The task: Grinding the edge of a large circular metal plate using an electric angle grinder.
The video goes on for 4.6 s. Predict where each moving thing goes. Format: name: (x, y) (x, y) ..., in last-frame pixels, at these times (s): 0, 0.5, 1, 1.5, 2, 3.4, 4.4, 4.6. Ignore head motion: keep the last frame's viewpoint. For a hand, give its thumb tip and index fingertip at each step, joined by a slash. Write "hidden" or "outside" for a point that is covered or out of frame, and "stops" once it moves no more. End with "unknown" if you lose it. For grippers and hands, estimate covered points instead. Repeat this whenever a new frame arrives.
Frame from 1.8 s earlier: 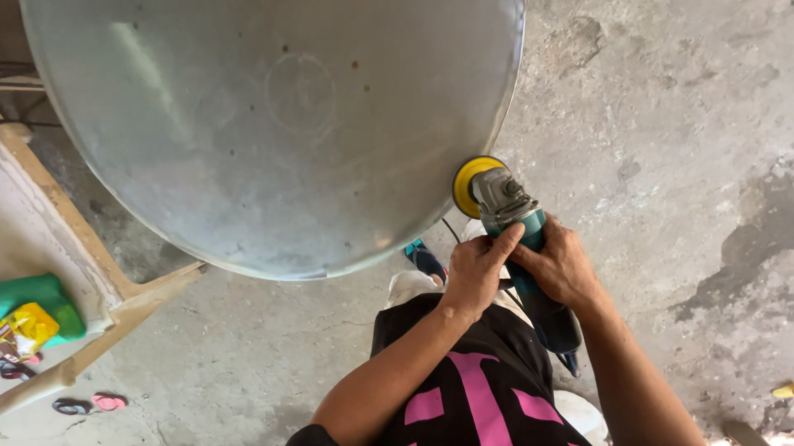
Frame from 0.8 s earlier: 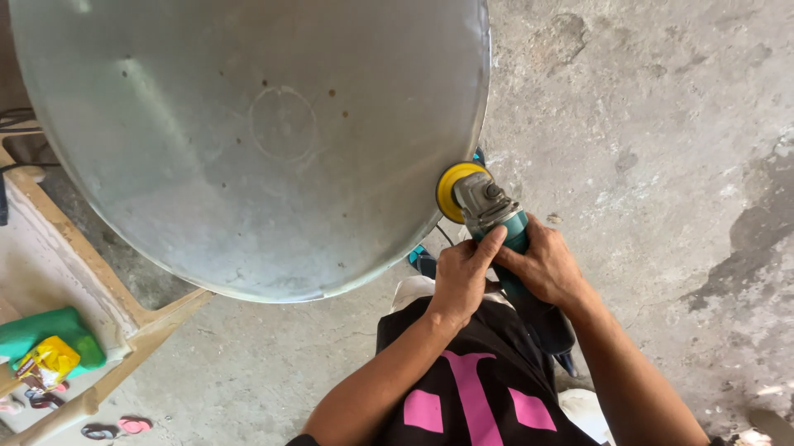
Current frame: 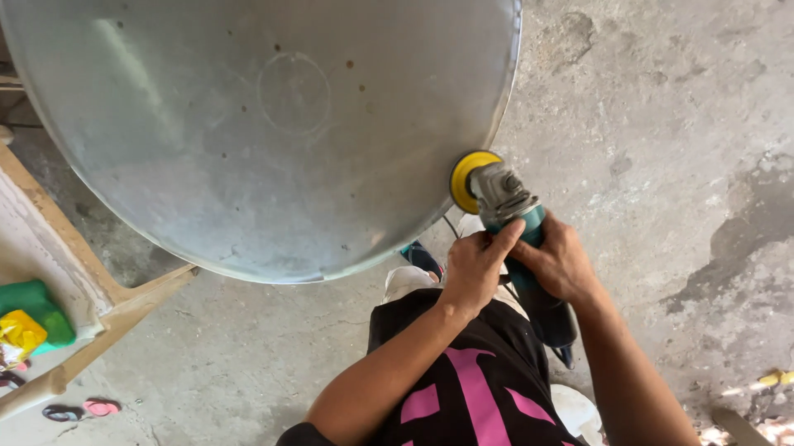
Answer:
teal angle grinder with yellow disc: (517, 232) (487, 275) (528, 214) (480, 278) (489, 265) (452, 318) (489, 258) (459, 283)
left hand: (518, 227)/(510, 253) (483, 276)/(482, 298) (528, 206)/(517, 241) (475, 280)/(479, 295) (484, 261)/(482, 287) (444, 323)/(456, 330) (487, 249)/(490, 270) (456, 277)/(455, 300)
right hand: (507, 238)/(525, 224) (474, 287)/(495, 266) (514, 222)/(535, 211) (470, 291)/(489, 268) (474, 274)/(501, 261) (441, 332)/(467, 308) (475, 265)/(500, 249) (446, 288)/(472, 273)

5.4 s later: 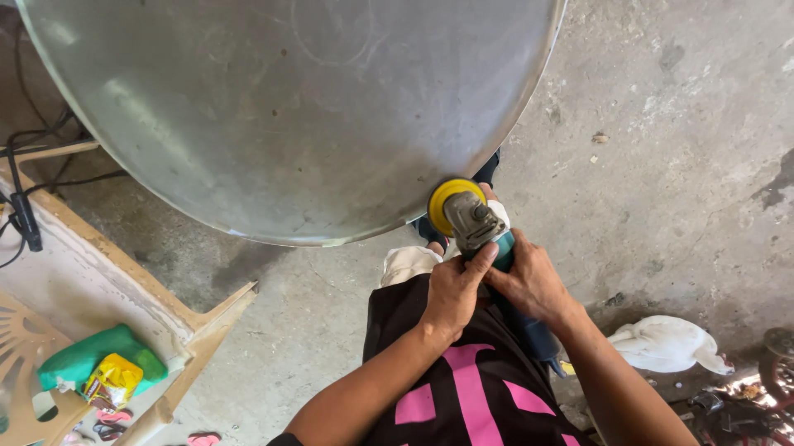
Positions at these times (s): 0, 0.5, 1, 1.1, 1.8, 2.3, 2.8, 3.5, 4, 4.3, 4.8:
teal angle grinder with yellow disc: (491, 250) (578, 151) (558, 175) (526, 208) (432, 292) (498, 248) (497, 243) (399, 303) (453, 270) (508, 235) (520, 231)
left hand: (492, 250)/(497, 259) (585, 134)/(571, 176) (566, 163)/(553, 199) (531, 199)/(520, 231) (425, 298)/(435, 290) (495, 243)/(498, 249) (498, 239)/(501, 252) (387, 309)/(403, 304) (446, 272)/(456, 277) (506, 230)/(509, 241) (521, 226)/(521, 227)
right hand: (480, 264)/(500, 239) (562, 164)/(577, 141) (545, 188)/(559, 167) (513, 217)/(533, 196) (420, 305)/(443, 281) (485, 257)/(505, 236) (486, 254)/(510, 236) (389, 320)/(412, 294) (442, 286)/(470, 262) (497, 246)/(520, 230) (508, 249)/(530, 230)

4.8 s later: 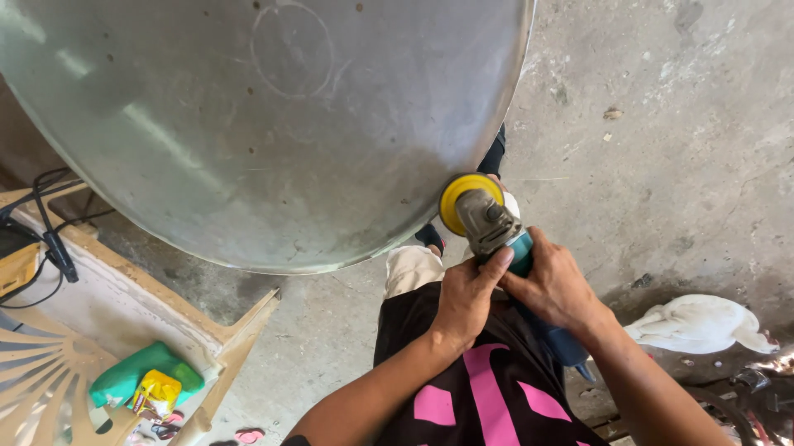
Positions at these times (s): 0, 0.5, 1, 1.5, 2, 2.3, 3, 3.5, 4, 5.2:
teal angle grinder with yellow disc: (509, 253) (508, 251) (544, 220) (538, 224) (502, 274) (544, 223) (496, 255) (430, 292) (412, 297) (488, 256)
left hand: (503, 255)/(509, 248) (504, 253)/(512, 256) (539, 213)/(541, 229) (533, 226)/(543, 236) (483, 284)/(503, 281) (525, 226)/(552, 227) (473, 262)/(510, 255) (407, 308)/(445, 287) (394, 306)/(430, 295) (470, 266)/(500, 253)
right hand: (498, 271)/(523, 246) (497, 267)/(520, 241) (535, 235)/(552, 204) (531, 238)/(542, 203) (491, 285)/(511, 247) (529, 232)/(568, 203) (489, 265)/(515, 241) (425, 300)/(447, 273) (406, 316)/(424, 282) (476, 269)/(504, 239)

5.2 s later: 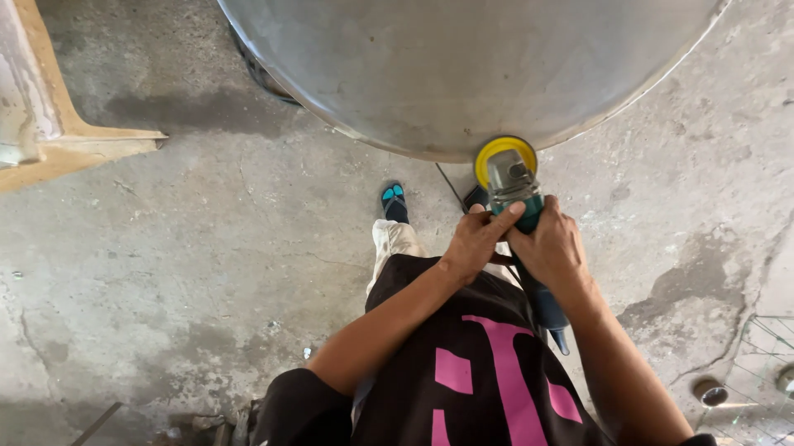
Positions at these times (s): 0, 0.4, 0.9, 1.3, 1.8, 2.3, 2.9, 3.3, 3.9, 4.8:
teal angle grinder with yellow disc: (520, 214) (482, 214) (487, 215) (595, 208) (541, 216) (493, 216) (566, 210) (468, 213) (516, 214) (610, 192)
left hand: (516, 208)/(518, 222) (476, 208)/(483, 222) (481, 210)/(485, 232) (599, 193)/(585, 218) (541, 208)/(539, 229) (489, 213)/(486, 238) (568, 198)/(565, 215) (462, 208)/(471, 224) (515, 207)/(518, 227) (612, 188)/(602, 210)
right hand: (505, 217)/(535, 212) (471, 218)/(502, 210) (471, 227)/(503, 214) (579, 208)/(609, 206) (526, 220)/(554, 215) (481, 226)/(512, 213) (553, 214)/(583, 211) (459, 221)/(489, 207) (507, 225)/(533, 211) (603, 204)/(630, 186)

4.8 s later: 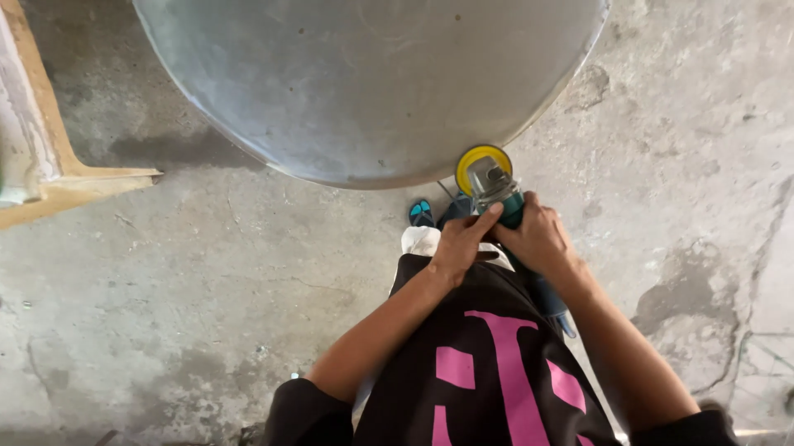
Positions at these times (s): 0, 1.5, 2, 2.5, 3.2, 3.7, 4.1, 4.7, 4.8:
teal angle grinder with yellow disc: (502, 211) (543, 195) (529, 204) (461, 225) (536, 211) (649, 211) (655, 212) (654, 245) (648, 239)
left hand: (494, 208)/(501, 228) (529, 194)/(536, 207) (517, 203)/(523, 215) (448, 233)/(463, 238) (466, 188)/(443, 180) (425, 29)/outside (430, 17)/outside (428, 30)/outside (440, 67)/(397, 24)
right hand: (497, 222)/(525, 205) (531, 205)/(559, 187) (517, 216)/(543, 196) (454, 240)/(478, 207) (511, 219)/(547, 198) (626, 213)/(652, 210) (632, 210)/(658, 213) (633, 239)/(650, 243) (630, 238)/(648, 238)

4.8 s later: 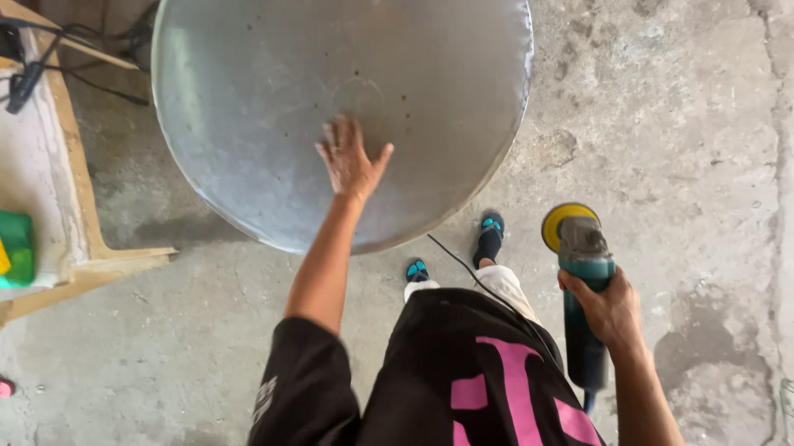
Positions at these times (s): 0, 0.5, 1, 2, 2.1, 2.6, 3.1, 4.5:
teal angle grinder with yellow disc: (586, 276) (471, 260) (509, 230) (527, 211) (525, 213) (463, 262) (514, 226) (495, 234)
left hand: (390, 147)/(352, 118) (459, 263)/(476, 282) (500, 226)/(511, 248) (516, 205)/(521, 228) (513, 208)/(518, 230) (452, 265)/(462, 281) (503, 225)/(511, 239) (482, 232)/(492, 252)
right hand: (566, 277)/(590, 275) (466, 273)/(493, 245) (503, 242)/(527, 226) (512, 218)/(545, 207) (510, 221)/(543, 209) (455, 275)/(477, 252) (501, 235)/(531, 221) (479, 242)/(512, 232)

